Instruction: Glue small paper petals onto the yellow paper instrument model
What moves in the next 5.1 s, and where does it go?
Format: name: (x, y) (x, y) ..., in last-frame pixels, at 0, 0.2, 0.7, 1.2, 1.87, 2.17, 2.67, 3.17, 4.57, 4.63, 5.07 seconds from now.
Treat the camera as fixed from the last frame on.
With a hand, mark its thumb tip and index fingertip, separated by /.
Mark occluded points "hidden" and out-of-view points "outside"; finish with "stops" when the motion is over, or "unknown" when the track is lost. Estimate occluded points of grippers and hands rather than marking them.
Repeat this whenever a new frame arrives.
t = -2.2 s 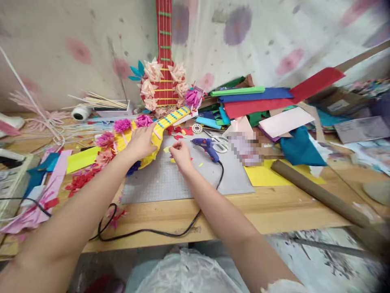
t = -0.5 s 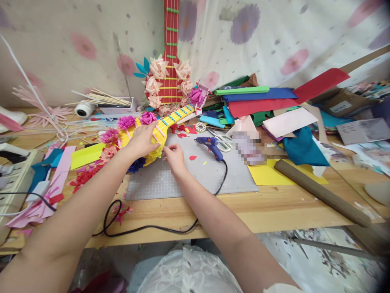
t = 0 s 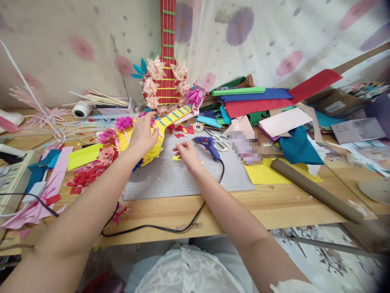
blue hot glue gun: (208, 145) (208, 145) (208, 145) (208, 145) (208, 145) (208, 145) (208, 145) (208, 145) (204, 153) stops
left hand: (157, 128)/(157, 113) (169, 137)/(176, 124) (172, 163)/(176, 148) (182, 159)/(184, 150) (179, 161)/(179, 163) (179, 160)/(179, 162) (179, 161)/(179, 161) (180, 160)/(179, 160) (179, 155)/(174, 150) stops
right hand: (176, 146)/(178, 147) (182, 152)/(184, 153) (181, 156)/(181, 152) (188, 157)/(185, 151) (163, 145)/(167, 137) (161, 143)/(165, 137) unknown

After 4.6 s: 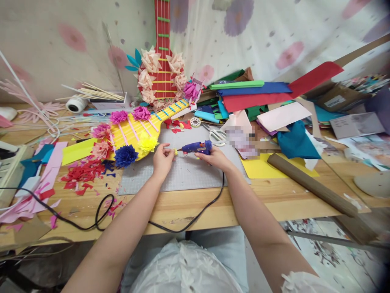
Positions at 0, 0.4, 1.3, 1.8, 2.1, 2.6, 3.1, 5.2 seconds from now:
blue hot glue gun: (200, 148) (200, 148) (200, 148) (207, 139) (204, 137) (205, 139) stops
small yellow paper petal: (175, 153) (176, 153) (176, 152) (180, 153) (183, 151) (148, 121) (128, 128) hidden
left hand: (175, 150)/(170, 145) (175, 149)/(170, 145) (177, 150)/(172, 146) (180, 153)/(177, 146) (183, 151)/(180, 144) (152, 124)/(144, 112) (128, 130)/(122, 117) (142, 145)/(132, 121)
right hand: (195, 154)/(198, 157) (195, 155)/(196, 155) (195, 154)/(196, 156) (201, 142)/(204, 143) (199, 139)/(204, 141) (204, 148)/(214, 150) (145, 157)/(141, 141) (144, 144)/(154, 129)

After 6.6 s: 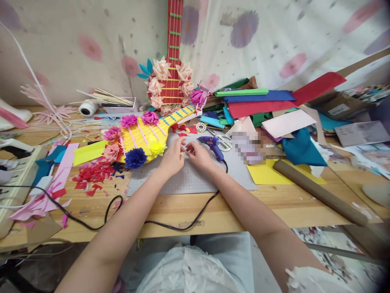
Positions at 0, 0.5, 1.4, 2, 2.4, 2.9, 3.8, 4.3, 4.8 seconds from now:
blue hot glue gun: (213, 144) (213, 144) (213, 144) (213, 144) (212, 142) (209, 149) stops
left hand: (179, 156)/(187, 140) (179, 157)/(179, 147) (178, 157)/(178, 147) (181, 153)/(181, 152) stops
right hand: (188, 153)/(186, 149) (184, 156)/(182, 149) (187, 152)/(185, 148) (194, 156)/(194, 154) (208, 150)/(213, 148) (202, 155)/(204, 157) (200, 157)/(199, 155) stops

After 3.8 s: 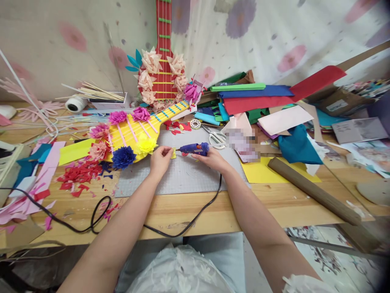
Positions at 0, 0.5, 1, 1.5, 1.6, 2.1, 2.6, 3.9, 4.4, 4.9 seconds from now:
blue hot glue gun: (197, 149) (197, 148) (197, 148) (198, 149) (201, 146) (204, 140) stops
small yellow paper petal: (174, 152) (174, 152) (174, 152) (174, 151) (175, 151) (172, 133) (136, 126) (161, 130) (163, 129) (156, 133)
left hand: (173, 150)/(172, 150) (173, 150)/(173, 151) (173, 150)/(173, 151) (173, 150)/(173, 151) (173, 150)/(173, 151) (169, 135)/(168, 134) (138, 134)/(138, 125) (157, 130)/(155, 135) (159, 132)/(156, 138) (150, 149)/(154, 142)
right hand: (192, 155)/(191, 154) (192, 154)/(191, 151) (192, 155)/(191, 151) (193, 156)/(193, 153) (195, 151)/(196, 151) (199, 144)/(205, 141) (187, 151)/(194, 151) (164, 130)/(167, 125) (166, 129)/(170, 125) (157, 132)/(159, 128)

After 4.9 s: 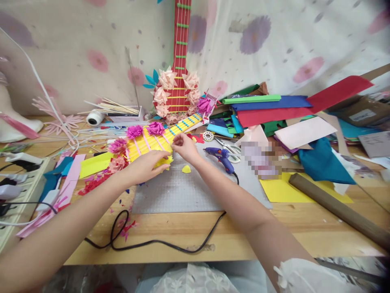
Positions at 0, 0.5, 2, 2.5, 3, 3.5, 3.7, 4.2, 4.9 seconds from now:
small yellow paper petal: (171, 147) (161, 151) (160, 153) hidden hidden hidden hidden hidden hidden
left hand: (168, 165)/(170, 157) (165, 176)/(174, 170) (164, 173)/(172, 170) (152, 146)/(153, 138) (160, 143)/(160, 142) (189, 162)/(195, 151) (186, 174)/(192, 161) (190, 169)/(188, 159) (189, 171)/(189, 157)
right hand: (172, 146)/(174, 142) (164, 151)/(164, 148) (167, 156)/(163, 152) (177, 153)/(172, 145) (196, 166)/(192, 163) (190, 168)/(189, 163) (193, 168)/(192, 162) (194, 168)/(196, 160) (197, 164)/(199, 158)

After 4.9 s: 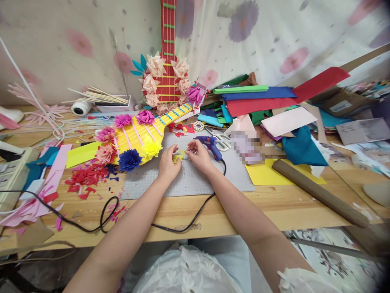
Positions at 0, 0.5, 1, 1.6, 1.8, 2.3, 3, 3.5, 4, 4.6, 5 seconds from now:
small yellow paper petal: (182, 152) (182, 154) (184, 150) (183, 151) (182, 152) (182, 151) (184, 151) (185, 150) (184, 143) (180, 145) (183, 147)
left hand: (178, 159)/(178, 145) (180, 153)/(177, 146) (182, 149)/(179, 144) (181, 150)/(176, 145) (181, 150)/(176, 145) (181, 150)/(176, 145) (182, 150)/(177, 145) (183, 150)/(178, 145) (182, 144)/(175, 141) (180, 144)/(173, 147) (176, 151)/(173, 132)
right hand: (186, 152)/(188, 146) (193, 154)/(193, 151) (205, 150)/(210, 148) (201, 154)/(203, 153) (201, 155)/(201, 153) (201, 155)/(201, 153) (201, 154)/(202, 152) (205, 146)/(207, 146) (206, 147)/(216, 142) (179, 145)/(182, 145) (183, 143)/(186, 145)

